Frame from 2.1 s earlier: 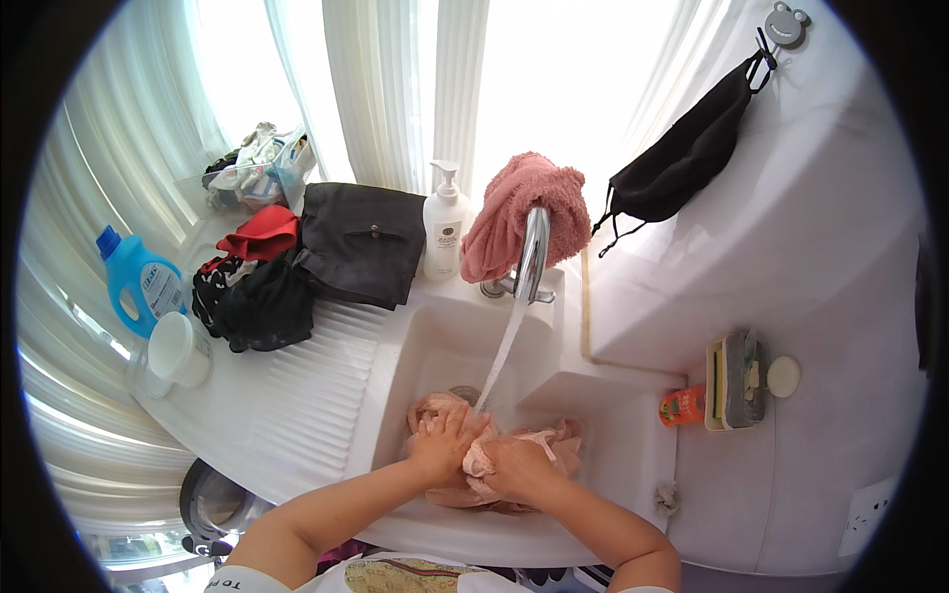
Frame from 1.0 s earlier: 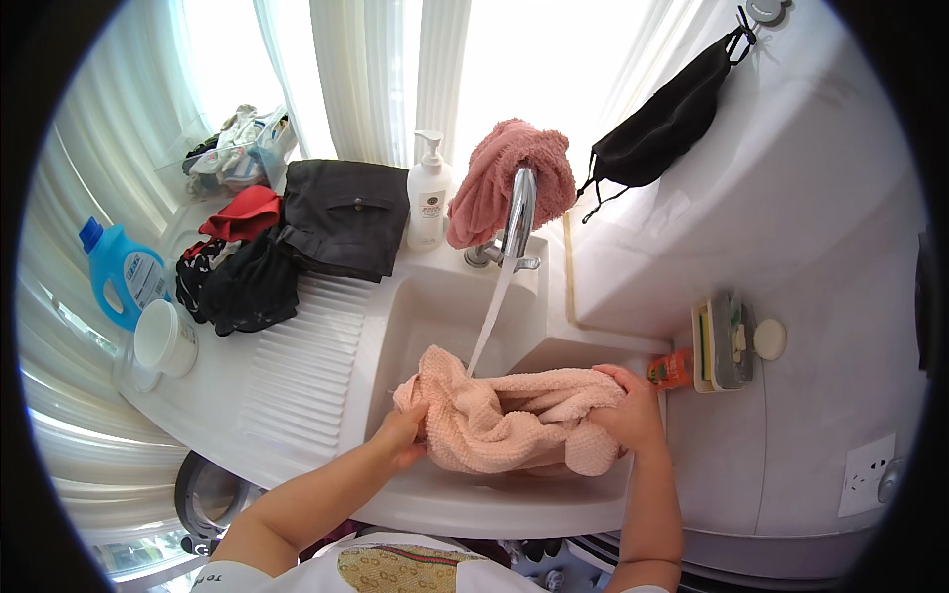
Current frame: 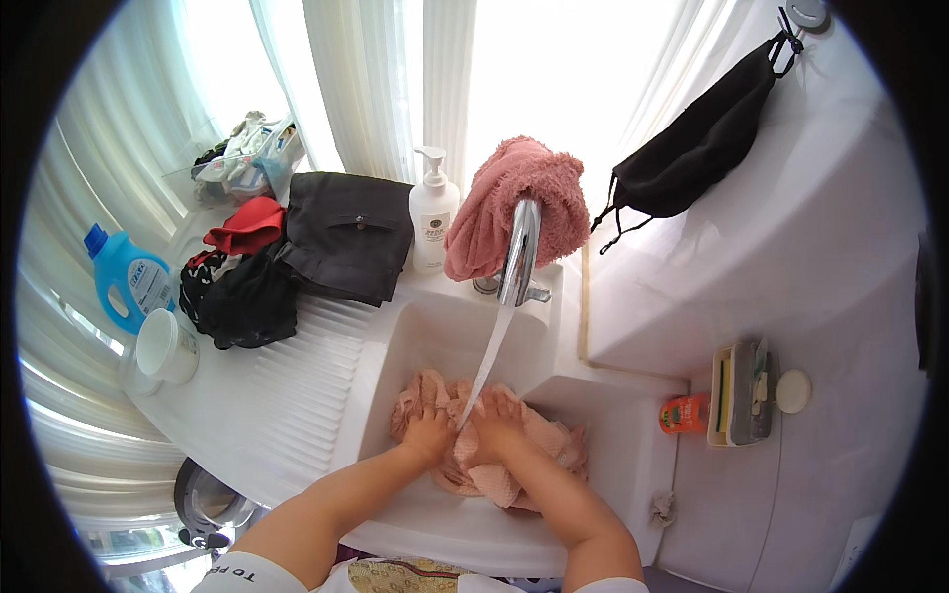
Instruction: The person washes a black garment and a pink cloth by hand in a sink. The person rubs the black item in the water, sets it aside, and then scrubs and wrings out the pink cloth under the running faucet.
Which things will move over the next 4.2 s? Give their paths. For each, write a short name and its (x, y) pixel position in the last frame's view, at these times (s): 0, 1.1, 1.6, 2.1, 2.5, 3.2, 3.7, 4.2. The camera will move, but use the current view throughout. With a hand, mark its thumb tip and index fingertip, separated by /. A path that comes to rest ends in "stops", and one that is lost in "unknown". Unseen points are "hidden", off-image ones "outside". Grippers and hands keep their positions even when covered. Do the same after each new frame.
peach-pink textured cloth: (504, 442) (504, 453) (492, 435) (491, 474) (502, 463) (483, 441) (500, 450) (476, 454)
left hand: (442, 452)/(448, 420) (436, 400)/(432, 403) (412, 395)/(426, 412) (445, 423)/(466, 428) (447, 388)/(474, 393) (427, 369)/(421, 374) (446, 403)/(452, 412) (445, 438)/(464, 418)
right hand: (472, 463)/(472, 401) (426, 445)/(421, 430) (432, 432)/(462, 386) (468, 480)/(455, 442) (437, 433)/(468, 399) (467, 404)/(500, 376) (437, 466)/(423, 454) (476, 407)/(481, 388)

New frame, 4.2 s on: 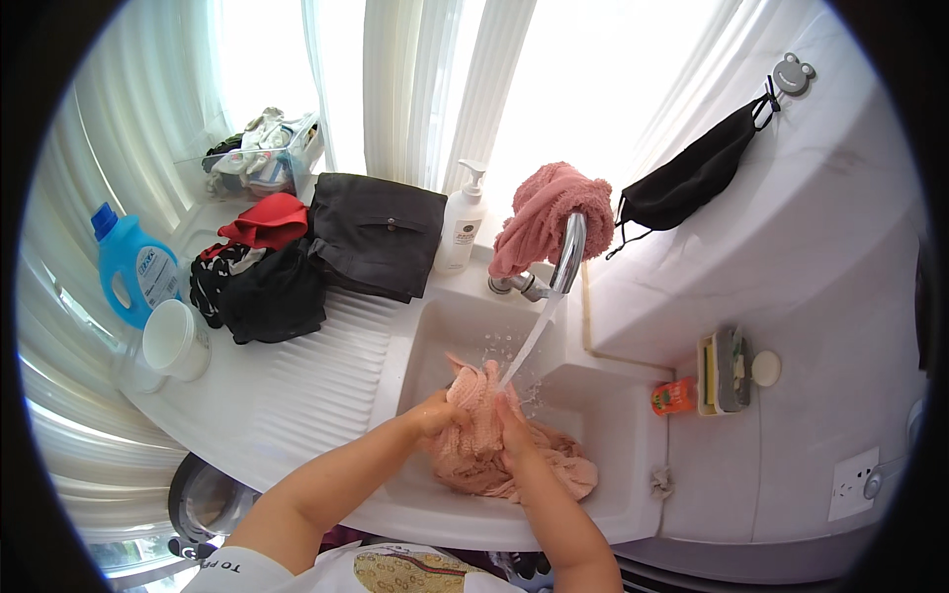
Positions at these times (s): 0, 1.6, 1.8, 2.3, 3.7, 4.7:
peach-pink textured cloth: (492, 440) (435, 419) (433, 421) (448, 415) (427, 432) (446, 421)
left hand: (467, 426)/(480, 408) (354, 390)/(349, 363) (359, 383)/(355, 368) (386, 413)/(381, 384) (336, 409)/(333, 402) (352, 361)/(338, 362)
right hand: (492, 397)/(492, 382) (464, 470)/(466, 441) (476, 432)/(483, 417) (486, 430)/(491, 395) (335, 435)/(345, 399) (344, 397)/(358, 370)

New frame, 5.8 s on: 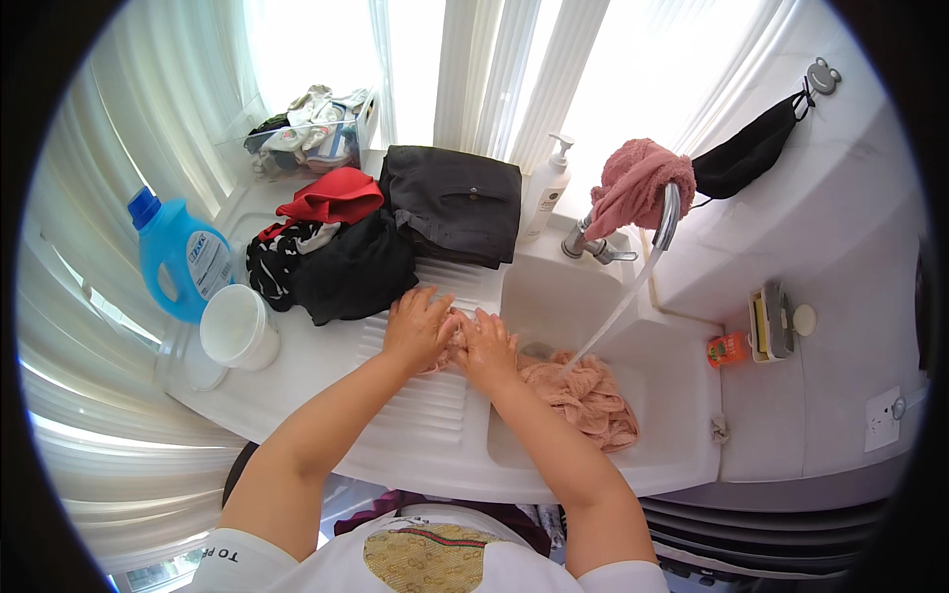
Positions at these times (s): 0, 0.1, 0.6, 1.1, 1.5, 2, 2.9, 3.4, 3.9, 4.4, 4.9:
peach-pink textured cloth: (541, 385) (546, 394) (550, 388) (545, 393) (540, 393) (528, 396) (613, 385) (547, 414) (565, 365) (467, 377) (456, 358)
left hand: (450, 331)/(443, 318) (449, 376)/(440, 356) (478, 370)/(479, 337) (476, 378)/(468, 354) (485, 387)/(483, 347) (529, 412)/(532, 365) (647, 351)/(661, 354) (546, 392)/(560, 391) (519, 401)/(511, 367) (408, 326)/(408, 306) (430, 314)/(418, 311)
right hand: (450, 358)/(453, 324) (451, 394)/(445, 359) (471, 377)/(493, 330) (526, 418)/(526, 406) (589, 325)/(591, 317) (597, 273)/(598, 258) (599, 406)/(604, 375) (571, 421)/(571, 379) (593, 355)/(609, 327) (509, 347)/(507, 305) (427, 339)/(439, 297)

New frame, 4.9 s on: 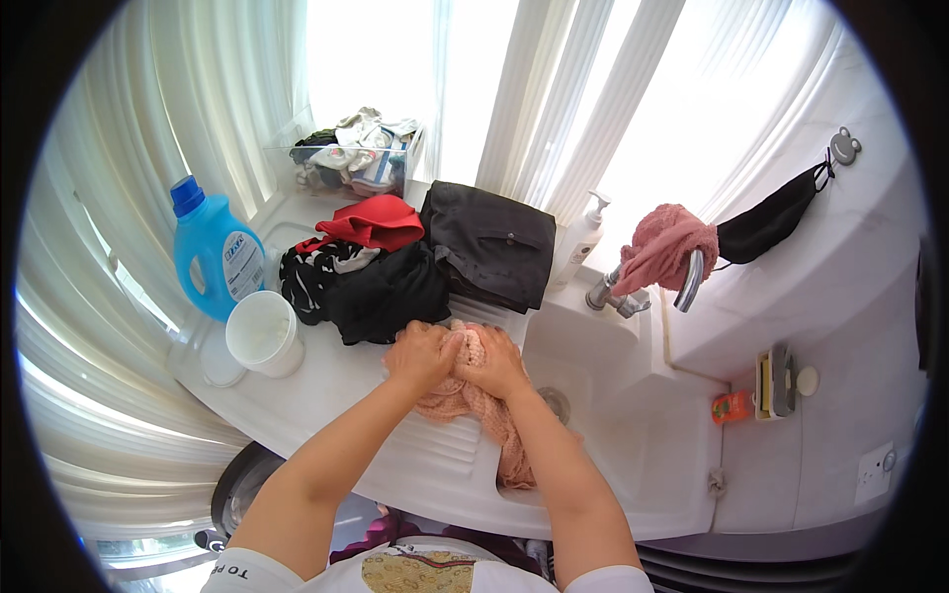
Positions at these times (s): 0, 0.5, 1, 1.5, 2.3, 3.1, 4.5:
peach-pink textured cloth: (474, 393) (470, 405) (480, 396) (487, 399) (493, 405) (479, 419) (503, 412)
left hand: (455, 348)/(442, 344) (465, 373)/(457, 339) (452, 371)/(446, 350) (458, 378)/(446, 354) (461, 388)/(449, 368) (448, 423)/(443, 401) (471, 398)/(461, 361)
right hand: (449, 372)/(464, 333) (460, 389)/(475, 357) (447, 393)/(467, 351) (444, 402)/(459, 371) (443, 406)/(458, 365) (447, 440)/(459, 408) (452, 410)/(467, 372)

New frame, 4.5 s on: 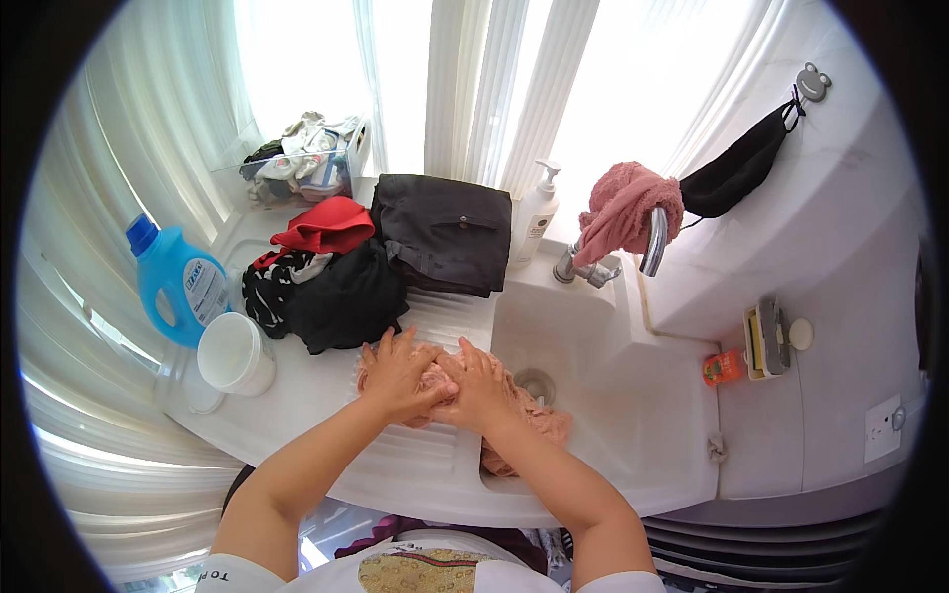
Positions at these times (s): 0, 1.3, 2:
peach-pink textured cloth: (482, 400) (486, 397) (549, 430)
left hand: (447, 391)/(433, 353) (442, 306)/(481, 321) (521, 405)/(514, 383)
right hand: (430, 404)/(440, 363) (518, 417)/(520, 394) (579, 443)/(584, 419)

